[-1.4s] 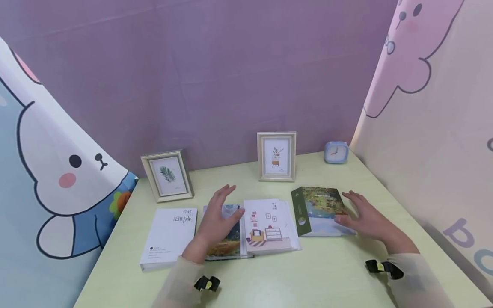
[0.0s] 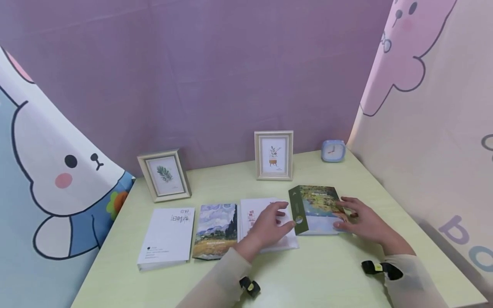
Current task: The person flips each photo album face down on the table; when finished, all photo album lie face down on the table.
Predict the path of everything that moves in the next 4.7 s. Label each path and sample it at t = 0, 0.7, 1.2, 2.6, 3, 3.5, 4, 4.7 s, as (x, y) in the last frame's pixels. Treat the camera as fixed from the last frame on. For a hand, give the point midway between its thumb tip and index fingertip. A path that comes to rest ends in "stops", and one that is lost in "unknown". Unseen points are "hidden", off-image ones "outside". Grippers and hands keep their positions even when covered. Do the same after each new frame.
left hand: (290, 213) (299, 219) (301, 224) (304, 217) (303, 214) (301, 212) (301, 208) (304, 207)
right hand: (334, 213) (332, 216) (331, 216) (329, 214) (330, 214) (327, 216) (325, 213) (324, 210)

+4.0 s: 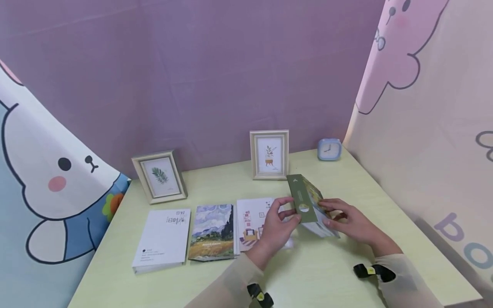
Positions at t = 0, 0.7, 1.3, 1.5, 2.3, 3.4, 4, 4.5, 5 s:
green photo album with garden pond painting cover: (311, 205) (312, 204) (313, 203) (314, 202) (319, 201) (321, 202) (320, 204) (321, 208) (322, 209)
left hand: (296, 208) (300, 206) (305, 208) (308, 209) (316, 225) (313, 231) stops
right hand: (321, 213) (319, 210) (321, 206) (323, 204) (332, 198) (338, 200) (337, 203) (338, 207) (337, 211)

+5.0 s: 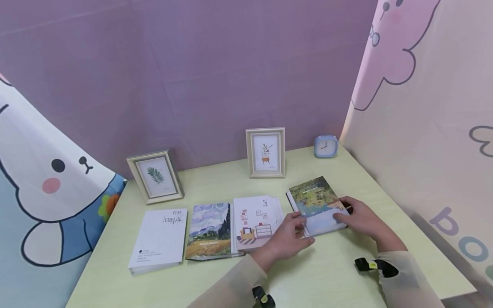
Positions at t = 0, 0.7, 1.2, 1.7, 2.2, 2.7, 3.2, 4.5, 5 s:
left hand: (310, 229) (310, 229) (311, 229) (298, 220) (269, 217) (246, 221) (237, 219) stops
right hand: (334, 208) (335, 208) (337, 206) (339, 192) (309, 198) (281, 206) (269, 223) stops

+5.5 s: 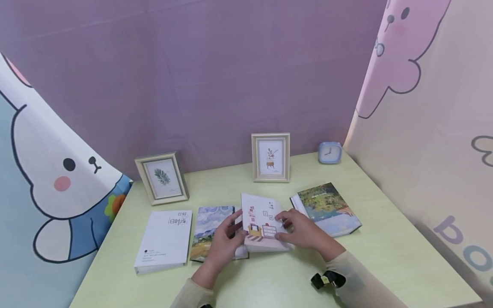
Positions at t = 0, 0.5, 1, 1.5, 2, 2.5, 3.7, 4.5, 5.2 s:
white and peach photo album with room illustration: (266, 222) (264, 222) (263, 220) (263, 219) (260, 219) (259, 219) (268, 221) (273, 221) (276, 223)
left hand: (243, 221) (244, 219) (246, 221) (247, 222) (248, 224) (249, 222) (258, 231) (264, 234) (265, 236)
right hand: (273, 229) (269, 227) (266, 227) (263, 226) (263, 224) (264, 222) (273, 211) (282, 206) (287, 208)

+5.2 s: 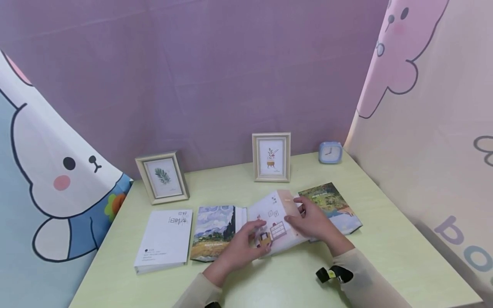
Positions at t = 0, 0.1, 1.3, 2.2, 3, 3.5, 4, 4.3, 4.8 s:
left hand: (266, 236) (266, 236) (266, 241) (260, 231) (216, 220) (201, 217) (199, 222) stops
right hand: (288, 208) (288, 209) (290, 218) (285, 215) (252, 217) (233, 228) (230, 237) stops

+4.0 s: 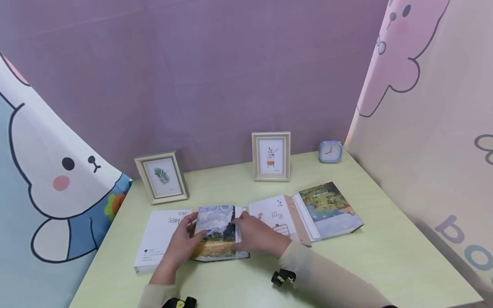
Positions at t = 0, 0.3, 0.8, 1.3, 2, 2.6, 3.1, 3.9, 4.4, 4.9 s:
photo album with wheat field and cypress painting cover: (218, 233) (218, 233) (218, 232) (218, 229) (218, 224) (218, 223) (217, 223) (225, 223) (228, 224) (231, 225)
left hand: (199, 222) (199, 224) (201, 221) (194, 217) (196, 215) (198, 215) (204, 216) (217, 222) (218, 223) (220, 226)
right hand: (229, 237) (229, 239) (229, 239) (225, 235) (223, 230) (220, 227) (218, 221) (228, 213) (231, 213) (238, 214)

